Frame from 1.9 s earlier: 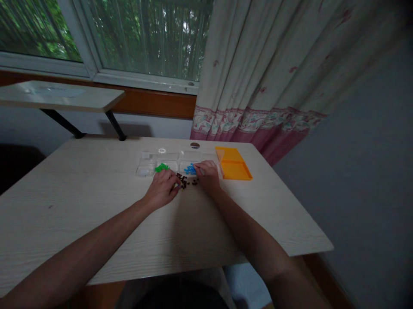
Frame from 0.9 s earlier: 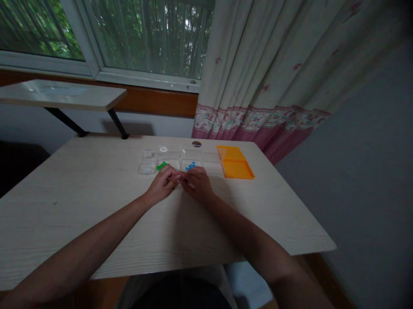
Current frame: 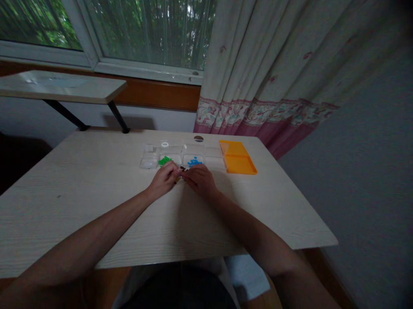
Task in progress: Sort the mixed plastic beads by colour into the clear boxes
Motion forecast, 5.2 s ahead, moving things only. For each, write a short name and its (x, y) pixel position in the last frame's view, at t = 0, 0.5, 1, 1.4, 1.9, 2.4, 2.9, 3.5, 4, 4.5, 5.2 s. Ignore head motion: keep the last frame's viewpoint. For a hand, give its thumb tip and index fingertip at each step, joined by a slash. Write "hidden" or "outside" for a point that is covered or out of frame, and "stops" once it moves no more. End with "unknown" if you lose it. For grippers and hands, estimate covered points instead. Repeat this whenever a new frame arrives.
left hand: (182, 169)/(176, 177) (182, 169)/(181, 175) (196, 204)/(196, 192) (195, 200)/(192, 194) (181, 167)/(179, 173) (182, 167)/(178, 176) (168, 159)/(168, 168) (177, 175)/(177, 173) (173, 178)/(177, 177) stops
right hand: (183, 178)/(179, 176) (184, 174)/(181, 173) (193, 164)/(190, 165) (193, 164)/(191, 165) (184, 173)/(182, 170) (183, 175)/(180, 175) (200, 159)/(199, 158) stops

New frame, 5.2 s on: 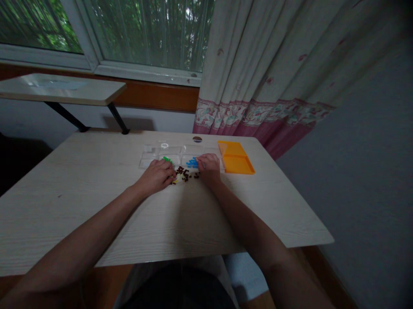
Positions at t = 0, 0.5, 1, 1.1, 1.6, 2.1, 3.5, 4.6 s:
left hand: (174, 178)/(175, 178) (178, 176)/(175, 177) (178, 168)/(176, 170) (177, 166)/(175, 170) (177, 167)/(176, 171) (179, 167)/(176, 173) (171, 167)/(173, 165) (180, 177)/(183, 170)
right hand: (198, 160)/(195, 160) (197, 160)/(195, 160) (196, 160)/(194, 160) (194, 162)/(192, 162) (181, 173)/(179, 171) (182, 173)/(181, 172) (202, 160)/(200, 159) (190, 175)/(183, 174)

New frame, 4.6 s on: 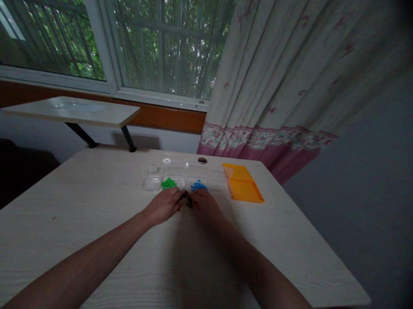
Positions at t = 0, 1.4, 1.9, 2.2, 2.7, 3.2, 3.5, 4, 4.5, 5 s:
dark brown bead: hidden hidden hidden hidden (196, 191) (204, 184) (214, 182) stops
left hand: (184, 201)/(187, 193) (182, 202)/(185, 199) (182, 200)/(184, 199) (177, 199)/(184, 196) (185, 207)/(186, 201) (187, 208)/(184, 201) (184, 204)/(186, 200) (187, 205)/(188, 202) (185, 195)/(183, 198) (184, 192)/(181, 196)
right hand: (194, 200)/(187, 198) (192, 202)/(189, 202) (191, 206)/(186, 203) (191, 202)/(189, 201) (197, 193)/(198, 191) (207, 183)/(207, 184) (218, 180)/(218, 182) (213, 181)/(212, 184) (192, 197)/(189, 192) (186, 196)/(186, 194)

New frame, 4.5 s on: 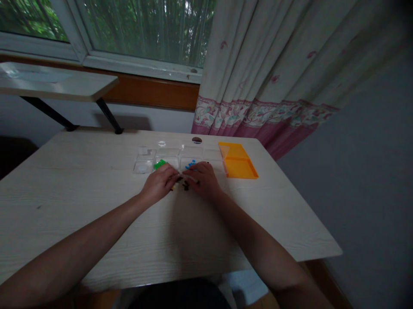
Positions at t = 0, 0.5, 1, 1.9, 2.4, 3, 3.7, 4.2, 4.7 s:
dark brown bead: hidden (178, 175) (207, 160) hidden hidden hidden hidden hidden hidden
dark brown bead: hidden hidden hidden hidden hidden (180, 177) (210, 163) hidden hidden
left hand: (178, 176)/(177, 179) (177, 173)/(174, 177) (180, 181)/(180, 178) (179, 182)/(178, 181) (177, 175)/(173, 180) (176, 174)/(173, 180) (173, 171)/(175, 172) (180, 187)/(181, 183) (179, 180)/(177, 180)
right hand: (186, 178)/(183, 173) (180, 177)/(179, 175) (209, 161)/(209, 162) (191, 173)/(189, 173) (182, 182)/(179, 177) (184, 179)/(181, 178) (213, 162)/(213, 165) (205, 163)/(204, 165) (194, 171)/(192, 170)

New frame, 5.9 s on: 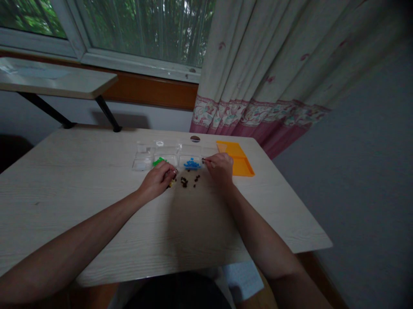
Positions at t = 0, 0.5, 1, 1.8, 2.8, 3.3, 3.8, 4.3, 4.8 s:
dark brown bead: hidden hidden hidden hidden hidden (182, 178) (191, 168) (211, 161) hidden
left hand: (176, 172)/(175, 174) (176, 173)/(176, 175) (177, 174)/(176, 175) (182, 190)/(187, 181) (183, 189)/(181, 181) (181, 186)/(179, 184) stops
right hand: (204, 160)/(205, 161) (213, 159)/(213, 161) (212, 159)/(213, 162) (201, 160)/(202, 165) (188, 176)/(186, 176) (187, 180)/(185, 179) (192, 170)/(190, 169) (214, 159)/(213, 161) (207, 157)/(207, 159)

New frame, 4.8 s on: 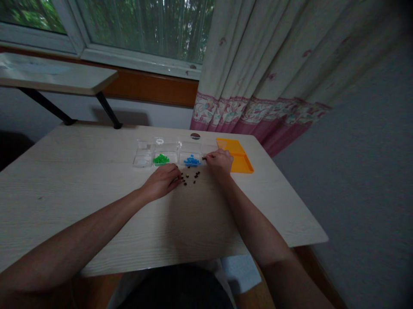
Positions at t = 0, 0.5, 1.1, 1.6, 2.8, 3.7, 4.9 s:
dark brown bead: hidden hidden hidden (178, 170) (194, 158) (212, 158) hidden
left hand: (181, 180)/(179, 181) (179, 178)/(182, 177) (181, 180)/(179, 179) (178, 172)/(174, 174) (175, 165)/(179, 168) (174, 167)/(176, 168) (177, 176)/(180, 168)
right hand: (207, 154)/(207, 157) (199, 158)/(199, 160) (187, 171)/(187, 171) (181, 175)/(178, 171) (195, 160)/(194, 160) (215, 154)/(214, 155) (188, 166)/(189, 168)

